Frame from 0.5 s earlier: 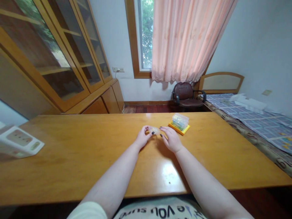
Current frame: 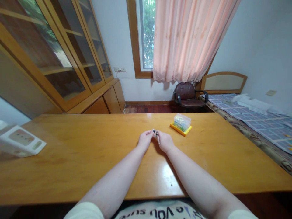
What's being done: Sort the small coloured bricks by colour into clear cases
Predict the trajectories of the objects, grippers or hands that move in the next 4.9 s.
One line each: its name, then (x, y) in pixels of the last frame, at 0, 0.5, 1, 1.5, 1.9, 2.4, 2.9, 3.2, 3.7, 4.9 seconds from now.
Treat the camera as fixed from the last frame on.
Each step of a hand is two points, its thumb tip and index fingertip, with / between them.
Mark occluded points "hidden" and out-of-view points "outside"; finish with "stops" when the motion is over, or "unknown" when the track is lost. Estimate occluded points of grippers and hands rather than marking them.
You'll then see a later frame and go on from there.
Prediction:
small clear plastic case: (154, 133) (154, 133) (155, 131) (156, 133) (154, 130) (154, 130) (133, 126) (131, 126) hidden (129, 125)
clear case for white bricks: (182, 119) (182, 119) (182, 119) (182, 119) (182, 119) (182, 119) (182, 119) (180, 119) (178, 117) (155, 131)
left hand: (155, 131)/(155, 132) (155, 132)/(154, 131) (156, 133)/(152, 126) (157, 138)/(158, 128) (153, 131)/(150, 126) (155, 135)/(152, 124) (135, 128)/(129, 123) (133, 129)/(127, 123) (142, 131)/(135, 124) (159, 134)/(155, 130)
right hand: (157, 135)/(155, 133) (157, 135)/(156, 134) (161, 132)/(159, 131) (161, 133)/(159, 132) (158, 134)/(157, 128) (159, 134)/(158, 126) (173, 125)/(177, 117) (179, 123)/(186, 116) (177, 122)/(183, 117) (160, 133)/(158, 130)

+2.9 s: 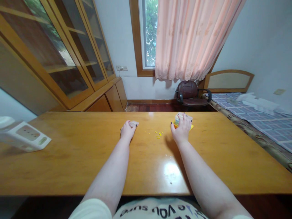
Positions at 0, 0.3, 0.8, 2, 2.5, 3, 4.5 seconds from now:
clear case for white bricks: (182, 118) (181, 118) (179, 116) (155, 129) (156, 128) (155, 129) (157, 131)
left hand: (135, 126)/(130, 121) (134, 127)/(128, 121) (142, 129)/(136, 122) (159, 132)/(155, 128) (159, 132)/(156, 128) (155, 133)/(151, 123) (158, 138)/(158, 126)
right hand: (173, 123)/(178, 116) (180, 122)/(187, 115) (178, 121)/(184, 116) (160, 132)/(158, 129) (162, 130)/(160, 130) (162, 129)/(160, 128) (165, 129)/(162, 127)

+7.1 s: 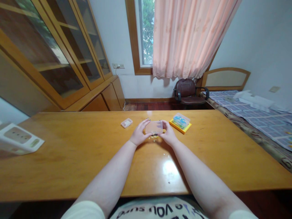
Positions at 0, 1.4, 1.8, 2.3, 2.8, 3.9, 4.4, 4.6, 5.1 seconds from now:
clear case for white bricks: (154, 127) (136, 124) stops
clear case for blue bricks: (181, 120) (152, 127) (151, 128) (153, 129) (153, 128) (150, 127) (152, 127) (154, 129) (153, 125)
left hand: (153, 134)/(151, 122) (153, 132)/(151, 120) (155, 131)/(151, 124) (157, 131)/(154, 127) (155, 133)/(150, 124) (154, 132)/(147, 120) (154, 131)/(147, 120) (153, 133)/(150, 122) (149, 129)/(148, 124)
right hand: (157, 133)/(160, 121) (156, 133)/(155, 124) (156, 133)/(152, 126) (158, 132)/(155, 130) (161, 128)/(159, 126) (157, 134)/(154, 127) (155, 134)/(154, 126) (157, 133)/(155, 127) (158, 131)/(158, 123)

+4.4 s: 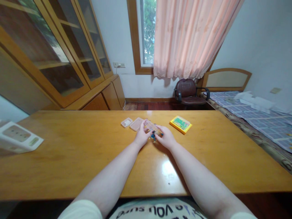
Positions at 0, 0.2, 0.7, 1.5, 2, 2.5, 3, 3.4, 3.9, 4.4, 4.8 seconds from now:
clear case for blue bricks: (152, 127) (154, 129) (153, 126) (138, 120) stops
clear case for green bricks: (182, 122) (182, 122) (182, 122) (177, 122) (154, 130) (152, 130) (154, 130) (152, 127) (153, 128) (154, 129) (149, 126)
left hand: (154, 131)/(147, 120) (153, 133)/(150, 122) (149, 129)/(149, 124) (143, 126)/(143, 120) (153, 130)/(151, 122) (155, 130)/(154, 128) (156, 132)/(153, 125) (154, 132)/(149, 122) (156, 135)/(153, 121) (157, 138)/(155, 123) (153, 131)/(145, 121)
right hand: (155, 134)/(154, 126) (157, 133)/(155, 127) (158, 131)/(158, 123) (175, 123)/(181, 119) (156, 134)/(152, 128) (156, 133)/(153, 129) (159, 132)/(155, 128) (160, 129)/(157, 127) (161, 129)/(157, 128) (161, 129)/(157, 128) (155, 137)/(153, 127)

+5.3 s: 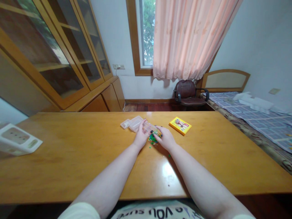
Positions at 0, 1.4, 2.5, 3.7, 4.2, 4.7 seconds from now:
clear case for green bricks: (151, 128) (134, 120) (132, 120) stops
yellow hinged brick box: (180, 126) (181, 125) (171, 125) (153, 127) (154, 122) (157, 122)
left hand: (152, 130)/(146, 120) (134, 124)/(130, 120) (144, 129)/(146, 124) (152, 130)/(151, 126) (149, 129)/(149, 124) (148, 130)/(149, 124)
right hand: (155, 135)/(154, 128) (172, 124)/(175, 119) (169, 131)/(177, 124) (157, 133)/(159, 122) (163, 128)/(160, 124) (166, 126)/(162, 125)

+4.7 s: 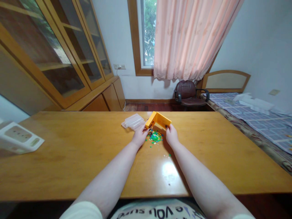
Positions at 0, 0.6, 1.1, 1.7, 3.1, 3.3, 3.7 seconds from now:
clear case for green bricks: (133, 120) (133, 120) (133, 120) (133, 120) (136, 120) (136, 120) (138, 118)
yellow hinged brick box: (158, 122) (160, 121) (161, 122) (152, 122) (173, 121) stops
left hand: (149, 130)/(150, 124) (147, 130)/(150, 123) (148, 130)/(151, 122) (150, 128)/(149, 121) (136, 125)/(132, 117) (137, 125)/(132, 117) (139, 125)/(135, 117)
right hand: (166, 126)/(163, 125) (168, 127)/(165, 126) (167, 129)/(165, 127) (160, 130)/(159, 123) (171, 127)/(171, 123) (170, 126)/(171, 122) (166, 127)/(170, 124)

